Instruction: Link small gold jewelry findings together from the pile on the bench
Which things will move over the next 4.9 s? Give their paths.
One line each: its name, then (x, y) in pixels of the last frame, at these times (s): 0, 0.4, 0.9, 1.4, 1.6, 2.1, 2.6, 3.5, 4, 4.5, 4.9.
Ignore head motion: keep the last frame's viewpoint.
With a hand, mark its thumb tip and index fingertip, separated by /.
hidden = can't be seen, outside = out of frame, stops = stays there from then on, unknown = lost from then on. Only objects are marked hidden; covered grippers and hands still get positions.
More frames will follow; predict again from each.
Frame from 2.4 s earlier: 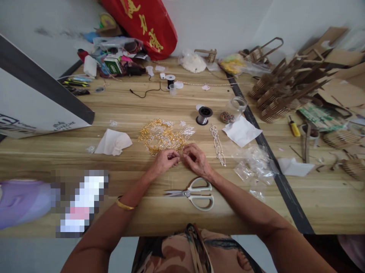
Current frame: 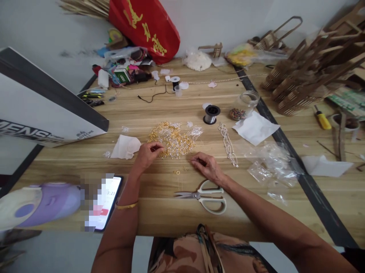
left hand: (164, 149)/(164, 149) (163, 151)/(165, 152) (166, 152)/(166, 154) (165, 149)/(165, 151) (165, 149)/(164, 149) (165, 149)/(165, 149) (168, 150)/(168, 151) (165, 148)/(166, 150) (167, 149)/(167, 150) (170, 145)/(171, 146) (168, 142)/(169, 143)

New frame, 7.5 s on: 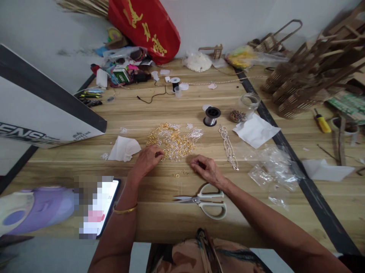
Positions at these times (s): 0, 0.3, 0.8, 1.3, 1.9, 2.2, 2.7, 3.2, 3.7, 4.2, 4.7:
left hand: (162, 155)/(165, 157) (162, 154)/(163, 156) (161, 152)/(162, 152) (161, 151)/(161, 151) (164, 149)/(161, 149) (165, 150)/(164, 150) (164, 149)/(164, 148) (165, 151)/(166, 146) (166, 150)/(165, 148) (173, 151)/(173, 149) (188, 152)/(189, 151)

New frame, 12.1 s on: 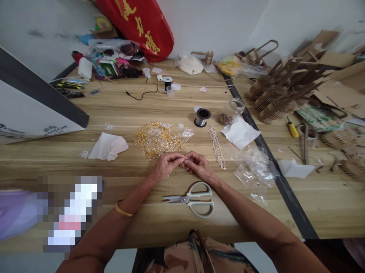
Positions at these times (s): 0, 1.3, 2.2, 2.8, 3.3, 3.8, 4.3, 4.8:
thin strand with small gold findings: (180, 165) (178, 168) (175, 171) stops
left hand: (185, 160)/(187, 160) (178, 164)/(180, 165) (171, 162)/(171, 163) (170, 159)/(171, 163) (172, 153)/(172, 154) (175, 153)/(175, 156) (171, 152)/(172, 154) (177, 155)/(176, 156)

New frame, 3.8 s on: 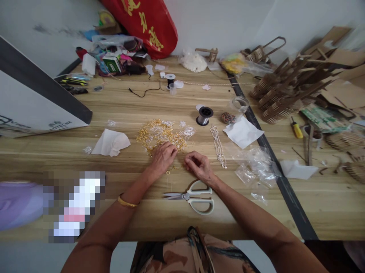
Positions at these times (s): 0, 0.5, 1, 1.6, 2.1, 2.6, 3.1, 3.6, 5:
left hand: (176, 151)/(176, 154) (173, 150)/(174, 152) (179, 153)/(177, 154) (180, 160)/(179, 160) (177, 160)/(176, 161) (183, 161)/(182, 162) (182, 160)/(181, 162) (181, 159)/(180, 160) (181, 162)/(178, 163)
right hand: (186, 160)/(186, 162) (186, 160)/(186, 162) (188, 161)/(185, 161) (187, 160)/(186, 161) (188, 156)/(189, 158) (186, 161)/(183, 162) (185, 162)/(181, 162) (188, 157)/(187, 159) (189, 156)/(191, 149)

